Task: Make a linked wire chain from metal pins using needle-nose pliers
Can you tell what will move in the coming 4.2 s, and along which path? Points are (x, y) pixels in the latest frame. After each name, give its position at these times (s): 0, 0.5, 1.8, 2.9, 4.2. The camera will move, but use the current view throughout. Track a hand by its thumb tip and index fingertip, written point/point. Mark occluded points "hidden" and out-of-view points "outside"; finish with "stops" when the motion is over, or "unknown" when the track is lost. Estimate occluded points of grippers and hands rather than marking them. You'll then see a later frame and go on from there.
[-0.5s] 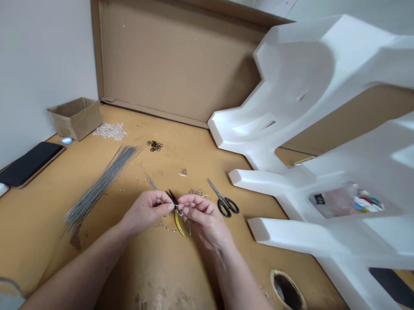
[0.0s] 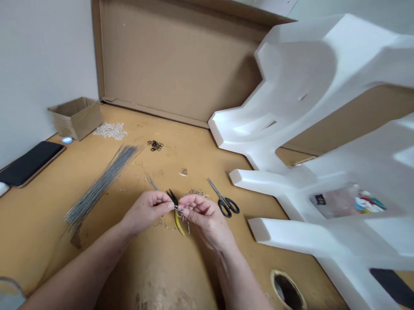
linked wire chain: (176, 221) (174, 222) (172, 224) (175, 226) (166, 214)
left hand: (176, 205)/(169, 211) (174, 205)/(169, 212) (175, 204)/(169, 210) (171, 206)/(169, 212) (163, 190)/(160, 195)
right hand: (181, 209)/(181, 202) (180, 209)/(181, 203) (178, 204)/(178, 207) (182, 201)/(181, 207) (187, 208)/(185, 213)

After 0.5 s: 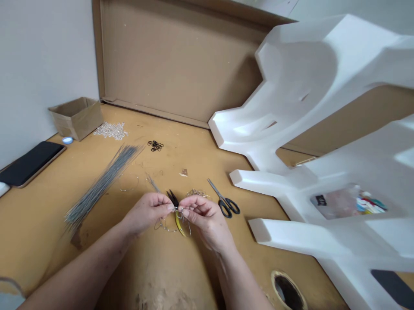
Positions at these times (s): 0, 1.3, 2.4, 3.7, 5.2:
linked wire chain: (175, 222) (172, 225) (175, 226) (166, 215) (160, 203)
left hand: (175, 206)/(169, 213) (175, 205)/(169, 210) (171, 206)/(169, 212) (163, 191)/(160, 195) (156, 182)/(154, 186)
right hand: (180, 210)/(182, 204) (178, 204)/(178, 207) (182, 201)/(182, 207) (187, 208)/(186, 213) (177, 215)/(168, 207)

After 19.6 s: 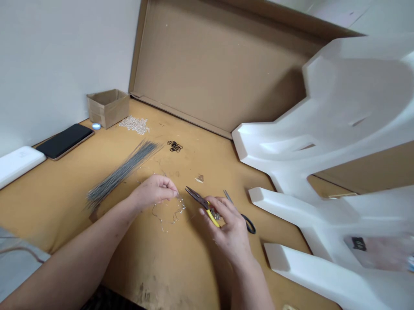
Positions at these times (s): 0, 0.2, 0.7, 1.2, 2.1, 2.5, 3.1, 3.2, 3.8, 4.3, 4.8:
yellow-handled needle-nose pliers: (206, 206) (205, 206) (205, 209) (206, 213) (206, 218) (206, 222) (215, 219) (213, 218) (202, 215) (200, 214) (199, 212)
left hand: (176, 193)/(174, 195) (177, 194)/(175, 195) (176, 193)/(175, 195) (177, 198)/(177, 199) (177, 202)/(177, 203) (179, 200)/(178, 202) (178, 197)/(176, 200) (177, 197)/(175, 199) (174, 197)/(173, 200) (173, 199)/(172, 201) (173, 197)/(171, 198)
right hand: (202, 208)/(200, 201) (200, 208)/(199, 201) (209, 211)/(201, 203) (213, 211)/(205, 206) (221, 220)/(204, 209) (205, 223)/(201, 233) (215, 222)/(211, 213) (221, 223)/(215, 211) (219, 220)/(207, 206) (216, 219)/(204, 207) (215, 214)/(208, 208)

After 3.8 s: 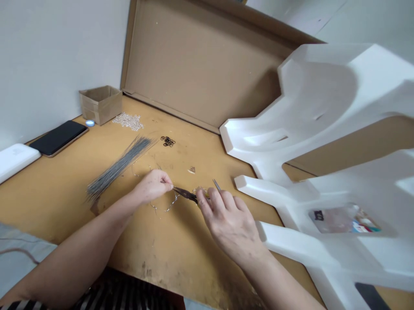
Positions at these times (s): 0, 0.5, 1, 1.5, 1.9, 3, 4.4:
yellow-handled needle-nose pliers: (196, 199) (195, 198) (194, 196) (196, 198) (200, 198) (221, 197) (210, 191)
linked wire chain: (166, 206) (166, 206) (166, 205) (167, 205) (169, 208) (177, 203) (177, 191)
left hand: (171, 187)/(170, 189) (169, 188)/(169, 190) (170, 186)/(168, 187) (169, 188)/(170, 188) (172, 190)/(173, 191) (178, 189)/(177, 193) (176, 178)/(175, 181)
right hand: (211, 201)/(200, 191) (209, 200)/(198, 192) (207, 196)/(201, 192) (212, 198)/(201, 196) (218, 196)/(206, 196) (228, 198)/(219, 196) (203, 195)/(204, 188)

